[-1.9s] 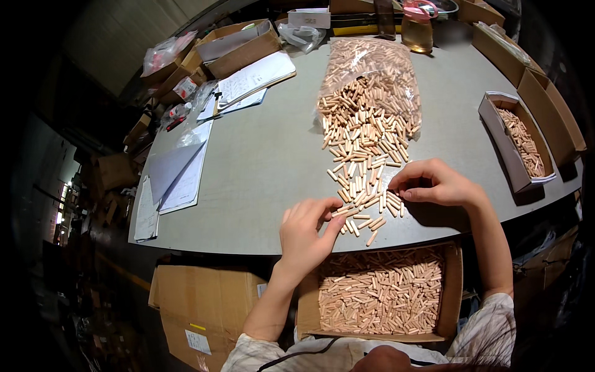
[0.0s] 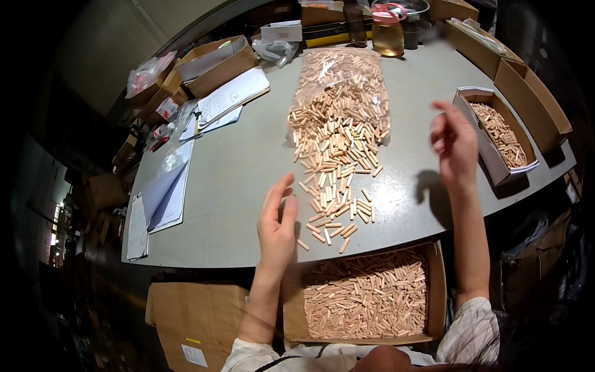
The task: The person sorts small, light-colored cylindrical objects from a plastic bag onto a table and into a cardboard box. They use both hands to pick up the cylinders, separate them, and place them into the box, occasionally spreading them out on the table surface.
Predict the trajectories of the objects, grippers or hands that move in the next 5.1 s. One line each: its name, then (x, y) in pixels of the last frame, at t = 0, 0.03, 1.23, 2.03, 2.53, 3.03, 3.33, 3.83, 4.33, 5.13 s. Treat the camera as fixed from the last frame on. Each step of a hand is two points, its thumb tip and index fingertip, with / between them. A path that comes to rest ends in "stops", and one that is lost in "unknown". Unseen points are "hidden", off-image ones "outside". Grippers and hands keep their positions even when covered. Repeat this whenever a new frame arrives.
bunch of small wooden dowels: (335, 212) (335, 212) (335, 212) (346, 225) (336, 227) (339, 227) (340, 226) (349, 221) (355, 218) (356, 222)
left hand: (297, 199)/(292, 180) (295, 202)/(289, 181) (307, 217)/(307, 189) (307, 225)/(314, 210) (312, 222)/(308, 198) (311, 222)/(307, 199) (311, 222)/(308, 201) (321, 226)/(304, 187) (338, 239)/(322, 192) (310, 230)/(309, 202)
right hand: (447, 111)/(433, 109) (463, 106)/(450, 104) (394, 170)/(380, 164) (381, 207)/(375, 204) (352, 230)/(355, 214) (366, 217)/(358, 216) (363, 215)/(358, 214) (391, 148)/(387, 145) (482, 108)/(476, 96) (391, 182)/(377, 177)

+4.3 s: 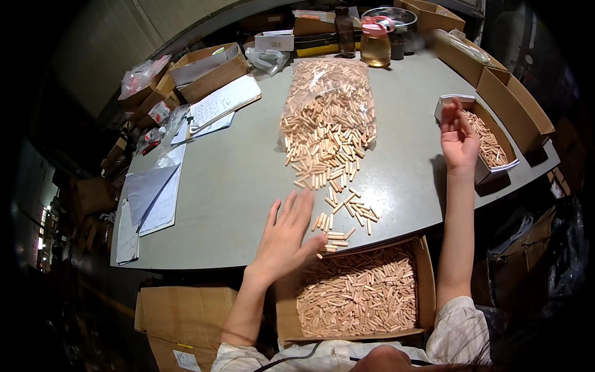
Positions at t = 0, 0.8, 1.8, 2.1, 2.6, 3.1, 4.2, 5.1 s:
bunch of small wooden dowels: (342, 219) (343, 222) (336, 225) (344, 272) hidden hidden hidden hidden
bunch of small wooden dowels: hidden hidden (324, 170) (324, 170) (331, 167) (324, 190) stops
left hand: (327, 239)/(311, 194) (299, 230)/(298, 204) (300, 232)/(319, 211) (307, 259)/(335, 255) (339, 194)/(320, 151) (331, 238)/(321, 190) (312, 201)/(314, 172) (318, 206)/(319, 195)
right hand: (461, 113)/(455, 103) (375, 184)/(362, 180) (365, 210)/(351, 204) (371, 234)/(355, 234) (350, 176)/(344, 147) (352, 233)/(329, 192) (355, 188)/(340, 170) (354, 187)/(346, 179)

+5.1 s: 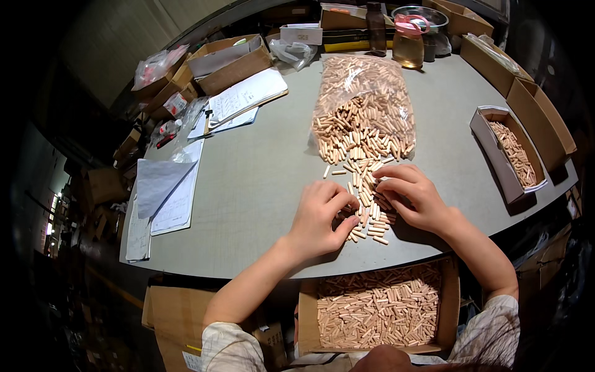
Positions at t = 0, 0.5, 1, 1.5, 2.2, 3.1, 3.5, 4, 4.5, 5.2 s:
left hand: (352, 218)/(354, 207) (354, 221)/(353, 210) (357, 219)/(352, 212) (358, 218)/(353, 210) (356, 225)/(353, 218) (325, 200)/(327, 194) (303, 173)/(301, 159) (307, 190)/(316, 175) (326, 198)/(334, 174) (310, 195)/(316, 189)
right hand: (391, 199)/(383, 191) (390, 203)/(381, 194) (372, 227)/(369, 220) (371, 227)/(370, 221) (373, 233)/(373, 225) (376, 219)/(379, 214) (472, 121)/(466, 120) (433, 152)/(422, 141) (404, 181)/(385, 171) (413, 183)/(405, 180)

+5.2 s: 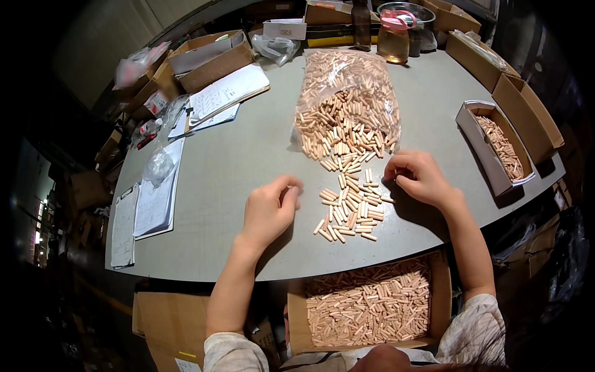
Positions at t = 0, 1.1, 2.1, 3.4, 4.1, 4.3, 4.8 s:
bunch of small wooden dowels: (351, 208) (356, 223) (357, 236) (357, 235) (360, 252) (355, 233) (365, 284)
left hand: (295, 192)/(301, 186) (320, 213)/(333, 206) (322, 234)/(337, 235) (297, 195)/(307, 175) (327, 268)/(342, 265) (326, 228)/(339, 224) (343, 265)/(355, 265)
right hand: (401, 177)/(392, 174) (392, 197)/(377, 195) (397, 216)/(385, 220) (399, 182)/(379, 175) (409, 247)/(388, 248) (391, 220)/(376, 215) (388, 244)/(376, 249)

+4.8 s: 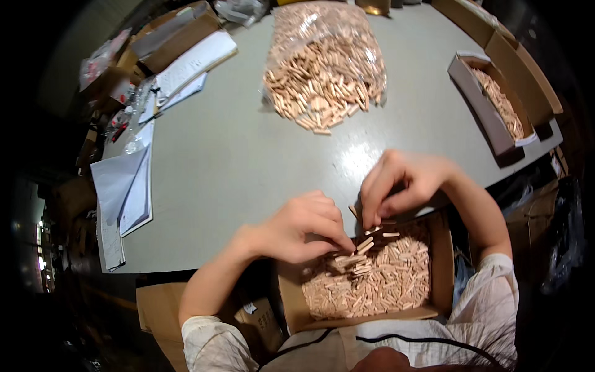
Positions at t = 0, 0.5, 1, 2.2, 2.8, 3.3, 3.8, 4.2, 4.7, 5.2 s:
bunch of small wooden dowels: (318, 104) (340, 100) (342, 98) (339, 153) (350, 160) (352, 159) (346, 161) (354, 155) stops
left hand: (332, 236)/(346, 236) (342, 126)/(326, 86) (342, 108)/(335, 83) (340, 208)/(298, 140) (362, 223)/(355, 159) (337, 197)/(316, 145) (293, 165)/(298, 136) (299, 176)/(300, 164) (315, 188)/(325, 178) (328, 170)/(328, 164)
right hand: (382, 209)/(368, 216) (375, 94)/(366, 77) (372, 98)/(361, 88) (366, 103)/(363, 84) (366, 105)/(361, 100) (373, 105)/(366, 102) (384, 141)/(363, 141) (400, 109)/(386, 103) (395, 110)/(384, 107) (353, 181)/(352, 168)

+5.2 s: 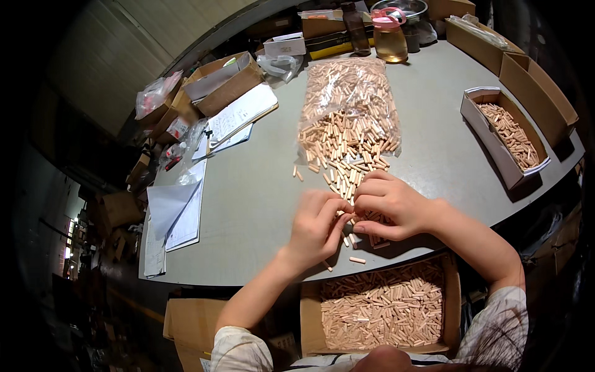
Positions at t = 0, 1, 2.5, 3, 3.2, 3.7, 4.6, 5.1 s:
left hand: (347, 214)/(346, 209) (317, 194)/(318, 175) (299, 193)/(307, 187) (305, 196)/(312, 191) (305, 197)/(313, 190) (307, 196)/(313, 191) (307, 191)/(302, 171) (315, 198)/(313, 179)
right hand: (366, 223)/(366, 212) (415, 143)/(406, 132) (404, 208)/(394, 204) (403, 238)/(388, 238) (405, 245)/(386, 247) (403, 245)/(386, 246) (408, 229)/(412, 225) (486, 173)/(483, 167)

